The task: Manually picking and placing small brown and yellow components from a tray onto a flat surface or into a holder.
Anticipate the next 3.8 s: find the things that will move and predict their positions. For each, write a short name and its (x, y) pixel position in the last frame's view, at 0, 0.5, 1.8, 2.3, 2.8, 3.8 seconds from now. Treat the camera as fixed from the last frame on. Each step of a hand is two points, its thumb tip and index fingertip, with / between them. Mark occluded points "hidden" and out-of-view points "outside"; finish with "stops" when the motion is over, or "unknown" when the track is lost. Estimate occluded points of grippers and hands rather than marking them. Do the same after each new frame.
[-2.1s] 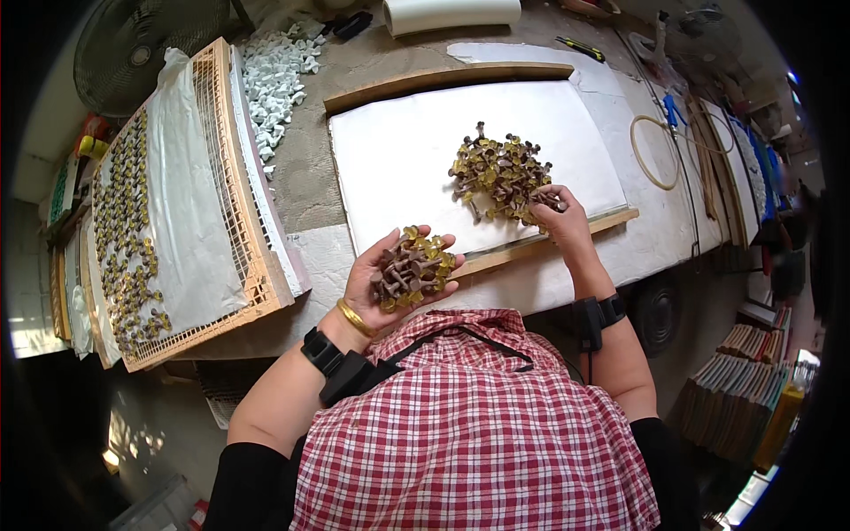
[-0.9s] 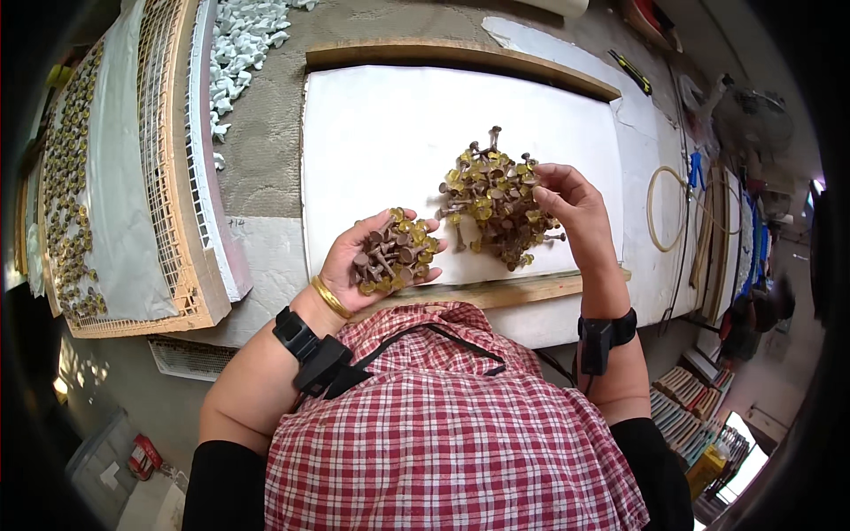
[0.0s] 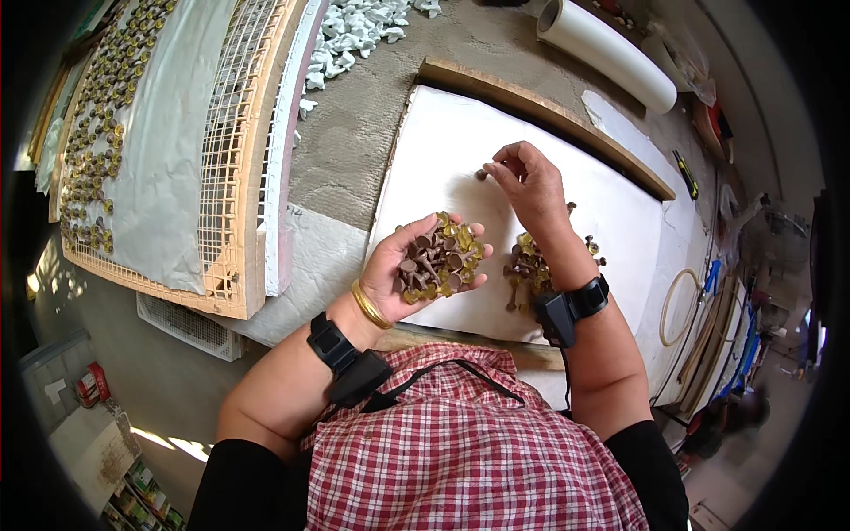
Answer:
brown and yellow component: (489, 171) (493, 161) (435, 97) stops
brown and yellow component: hidden hidden hidden hidden (476, 190) (456, 102)
left hand: (430, 215)/(460, 219) (439, 206)/(472, 208) (431, 207)/(465, 208) (431, 202)/(469, 205) (446, 215)/(479, 226) (445, 215)/(476, 226)
right hand: (488, 173)/(499, 164) (491, 171)/(494, 166) (439, 103)/(445, 97) (456, 218)/(439, 198) (483, 221)/(485, 201) (463, 114)/(465, 105)

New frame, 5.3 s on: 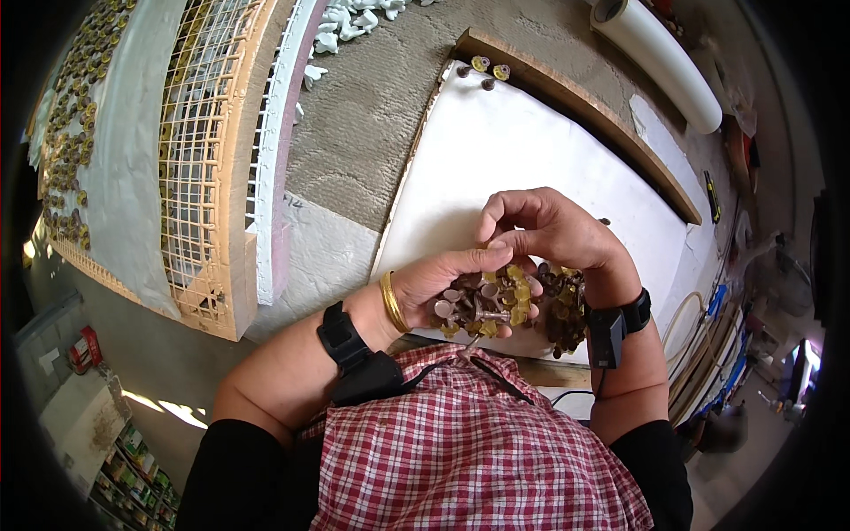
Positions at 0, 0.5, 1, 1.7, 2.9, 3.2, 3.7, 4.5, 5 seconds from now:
handful of brown and yellow components: (485, 300) (475, 279) (469, 278) (471, 278) (472, 274) (467, 287) (475, 286) (457, 281) (453, 282)
brown and yellow component: hidden (514, 211) (532, 175) (515, 96) stops
brown and yellow component: hidden hidden hidden hidden (524, 227) (520, 233) (552, 115) (539, 108) (539, 108)
left hand: (501, 247)/(528, 268) (477, 214)/(512, 234) (470, 214)/(502, 229) (468, 218)/(504, 224) (479, 213)/(504, 226) (477, 225)/(508, 239) (484, 223)/(513, 239) (467, 218)/(504, 233) (457, 221)/(495, 234)
right hand: (494, 248)/(482, 239) (517, 211)/(510, 190) (517, 180)/(512, 172) (512, 101)/(515, 93) (513, 246)/(521, 220) (506, 248)/(502, 223) (546, 118)/(548, 116) (555, 167)/(558, 158) (537, 236)/(538, 224)

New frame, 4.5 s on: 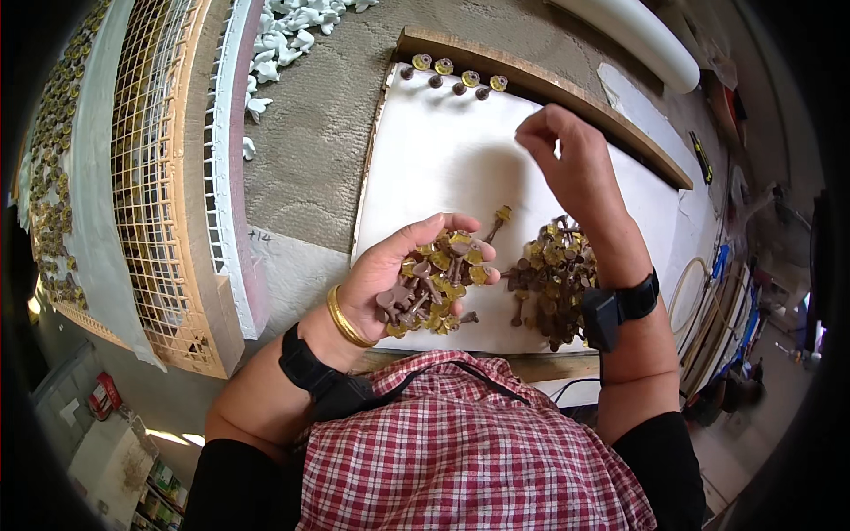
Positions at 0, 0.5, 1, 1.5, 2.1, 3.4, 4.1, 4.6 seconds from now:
handful of brown and yellow components: (432, 283) (428, 284) (430, 283) (435, 291) (451, 282) (478, 278) (472, 254) (467, 246)
brown and yellow component: (499, 220) (509, 213) (517, 189) (521, 108) (512, 101) stops
brown and yellow component: hidden hidden hidden hidden hidden (541, 205) (535, 111) (536, 110)
left hand: (432, 217)/(474, 226) (422, 222)/(465, 228) (426, 219)/(467, 227) (437, 228)/(477, 236) (461, 213)/(502, 230) (502, 207)/(521, 226) (479, 200)/(511, 208) (474, 192)/(502, 195)
right hand: (523, 147)/(524, 137) (514, 221)/(513, 209) (515, 200)/(517, 188) (519, 111)/(521, 107) (526, 132)/(528, 115) (527, 215)/(526, 178) (531, 117)/(540, 111) (544, 145)/(548, 130)

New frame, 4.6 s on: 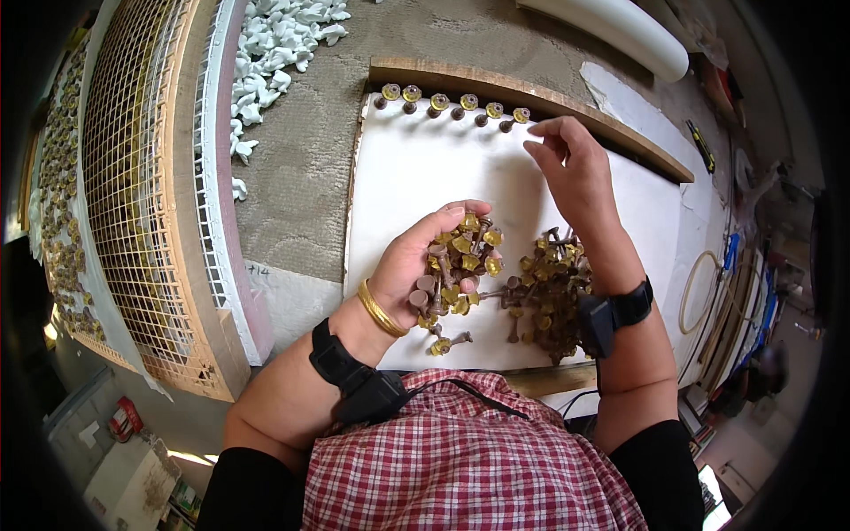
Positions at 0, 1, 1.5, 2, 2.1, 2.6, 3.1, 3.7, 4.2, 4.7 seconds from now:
handful of brown and yellow components: (454, 265) (450, 277) (437, 264) stops
brown and yellow component: hidden (480, 266) (561, 154) (540, 130) (538, 126) hidden hidden (542, 126) (532, 123) (532, 122)
left hand: (455, 212)/(487, 211) (458, 214)/(490, 223) (434, 207)/(469, 213) (437, 208)/(471, 215) (437, 209)/(472, 216) (442, 212)/(477, 218) (445, 214)/(478, 219) (447, 216)/(479, 219) (447, 218)/(480, 217) (441, 216)/(465, 209)
right hand: (528, 154)/(531, 138) (500, 273)/(487, 257) (543, 159)/(544, 154) (535, 139)/(543, 123) (535, 141)/(545, 117) (519, 130)/(521, 119) (514, 125)/(517, 114) (537, 136)/(545, 129) (529, 131)/(538, 129) (538, 162)/(543, 143)

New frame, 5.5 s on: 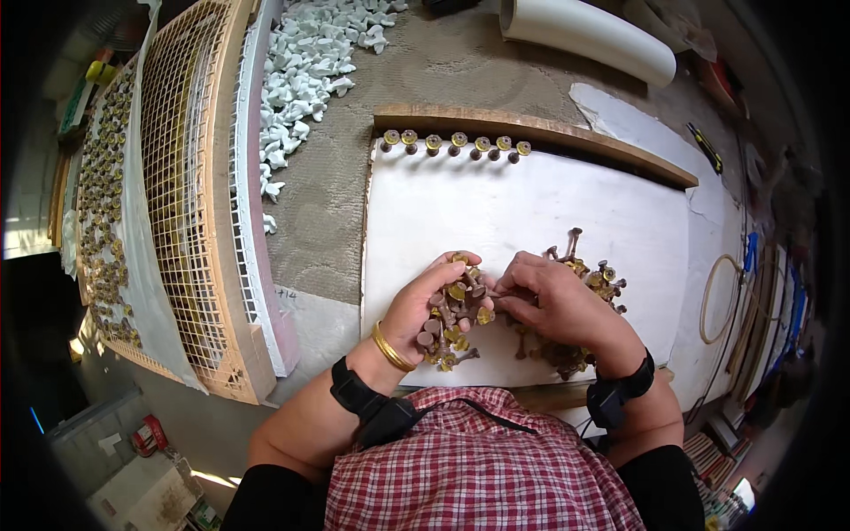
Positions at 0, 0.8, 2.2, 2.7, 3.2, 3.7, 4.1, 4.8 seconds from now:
handful of brown and yellow components: (452, 309) (447, 310) (480, 292) (485, 299) (482, 295) (484, 291) stops
brown and yellow component: hidden hidden (535, 267) (529, 244) (542, 151) (540, 151) (544, 148) (542, 156)
left hand: (453, 264)/(475, 260) (453, 260)/(469, 261) (511, 250)/(510, 255) (500, 243)/(517, 253) (496, 251)/(515, 250) (501, 251)/(515, 246) (498, 250)/(512, 247) (491, 236)/(509, 244)
right hand: (507, 301)/(507, 290) (510, 300)/(509, 290) (538, 249)/(530, 259) (529, 250)/(527, 244) (543, 159)/(546, 152) (541, 159)/(545, 151) (540, 157)/(542, 151) (545, 165)/(555, 151)

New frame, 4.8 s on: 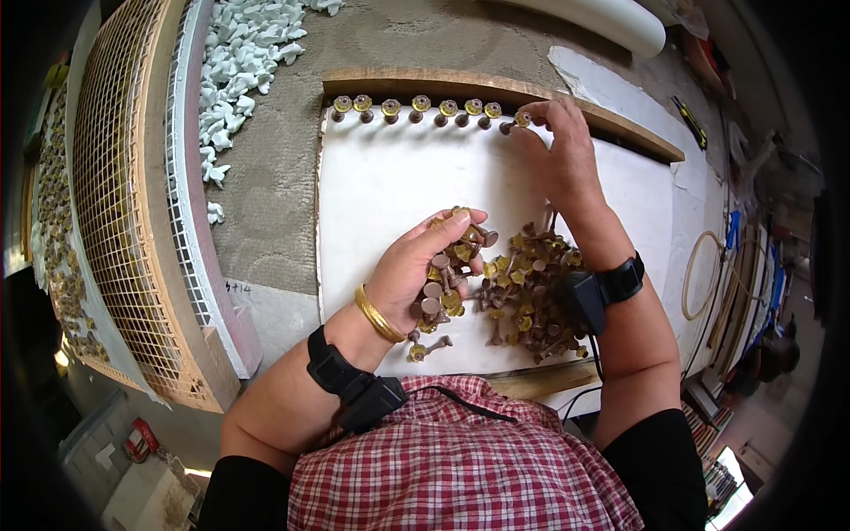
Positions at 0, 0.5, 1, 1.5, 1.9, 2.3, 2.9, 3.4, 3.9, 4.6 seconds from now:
brown and yellow component: (479, 232) (478, 230) (482, 226) (498, 211) (552, 129) (542, 123) stops
brown and yellow component: hidden hidden hidden hidden hidden hidden hidden (496, 240) (504, 225) (559, 134)
left hand: (459, 213)/(481, 220) (455, 212)/(476, 221) (463, 210)/(476, 218) (471, 225)/(480, 216) (461, 225)/(480, 212) (464, 229)/(479, 215) (465, 228)/(477, 214) (478, 232)/(487, 228) (471, 228)/(481, 225) (471, 236)/(479, 234)
right hand: (520, 132)/(531, 117) (517, 154)/(525, 127) (488, 216)/(498, 219) (509, 237)/(503, 226) (544, 140)/(543, 138) (530, 132)/(538, 128) (546, 156)/(555, 144) (497, 246)/(496, 233) (504, 233)/(495, 211) (554, 137)/(556, 132)

